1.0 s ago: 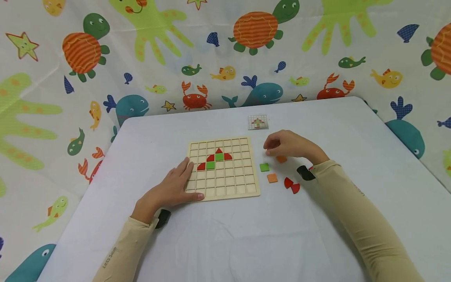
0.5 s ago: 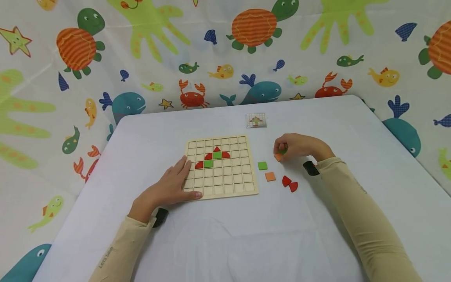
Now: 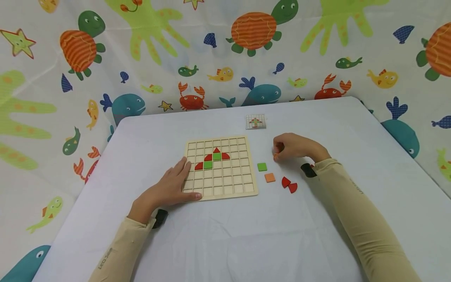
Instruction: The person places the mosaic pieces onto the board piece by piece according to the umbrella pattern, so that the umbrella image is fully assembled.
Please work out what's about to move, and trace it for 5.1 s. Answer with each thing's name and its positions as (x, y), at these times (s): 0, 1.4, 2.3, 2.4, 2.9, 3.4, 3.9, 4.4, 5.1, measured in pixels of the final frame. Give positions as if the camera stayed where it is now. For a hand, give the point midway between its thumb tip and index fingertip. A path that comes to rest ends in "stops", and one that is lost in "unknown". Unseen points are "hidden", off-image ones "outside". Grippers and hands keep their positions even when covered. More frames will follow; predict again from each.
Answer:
orange square tile: hidden (231, 146) (217, 163) stops
right hand: (272, 157) (228, 143) (213, 161) (213, 161) (215, 159) (224, 150) (254, 137) (275, 143) (275, 151)

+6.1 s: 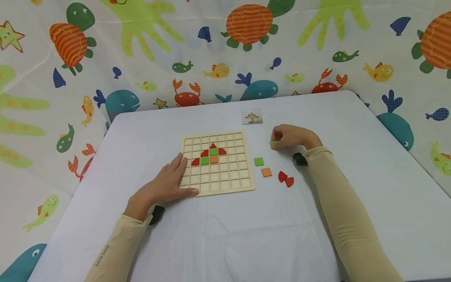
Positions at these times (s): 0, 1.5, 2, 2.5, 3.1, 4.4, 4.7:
green square tile: (273, 143) (256, 136) (246, 135) (238, 137) (231, 141) (223, 157) (223, 157)
right hand: (269, 145) (252, 134) (241, 132) (234, 134) (228, 139) (220, 155) (220, 155)

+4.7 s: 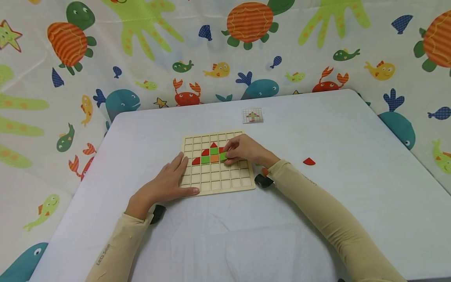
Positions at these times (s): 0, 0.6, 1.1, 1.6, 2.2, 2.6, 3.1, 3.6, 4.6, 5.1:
red quarter-circle tile: (309, 161) (309, 161) (309, 161) (309, 161) (309, 161) (309, 161) (309, 161) (309, 161) (308, 155) (304, 138)
right hand: (220, 155) (220, 155) (220, 155) (220, 149) (236, 139) (248, 142) (265, 135) (301, 153) (306, 158) (300, 136)

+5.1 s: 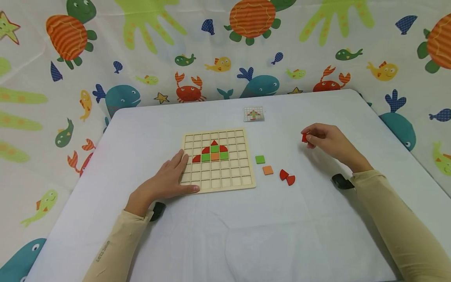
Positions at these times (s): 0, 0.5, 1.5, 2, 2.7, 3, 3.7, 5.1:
red quarter-circle tile: (305, 138) (282, 122) (248, 128) (239, 141) (235, 151) (235, 152) (233, 155) (233, 156)
right hand: (301, 135) (277, 117) (244, 121) (234, 136) (230, 150) (229, 151) (229, 152) (256, 155)

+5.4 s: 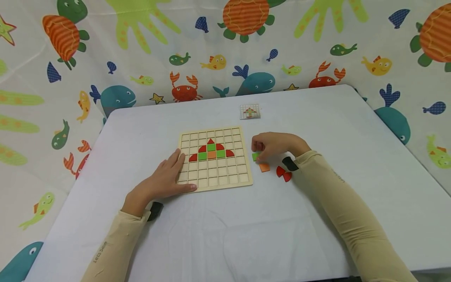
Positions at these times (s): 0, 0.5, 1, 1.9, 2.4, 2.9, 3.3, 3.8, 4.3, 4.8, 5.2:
green square tile: (256, 157) (255, 155) (251, 154) (236, 151) (223, 148) (214, 152) (212, 162) stops
right hand: (252, 157) (250, 156) (247, 154) (232, 149) (219, 145) (209, 151) (207, 161) stops

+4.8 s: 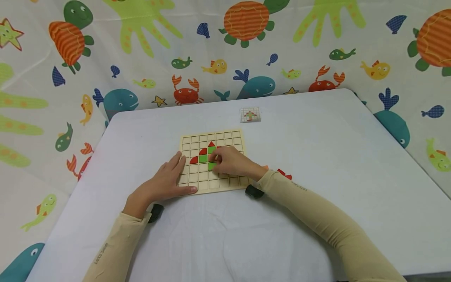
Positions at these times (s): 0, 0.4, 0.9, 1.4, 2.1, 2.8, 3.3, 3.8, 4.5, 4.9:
orange square tile: (266, 168) (266, 168) (266, 168) (266, 168) (264, 170) hidden hidden (246, 159) (228, 163) (215, 161)
right hand: (207, 167) (208, 165) (214, 155) (248, 160) (257, 170) (254, 167) (254, 164) (241, 156) (223, 160) (212, 161)

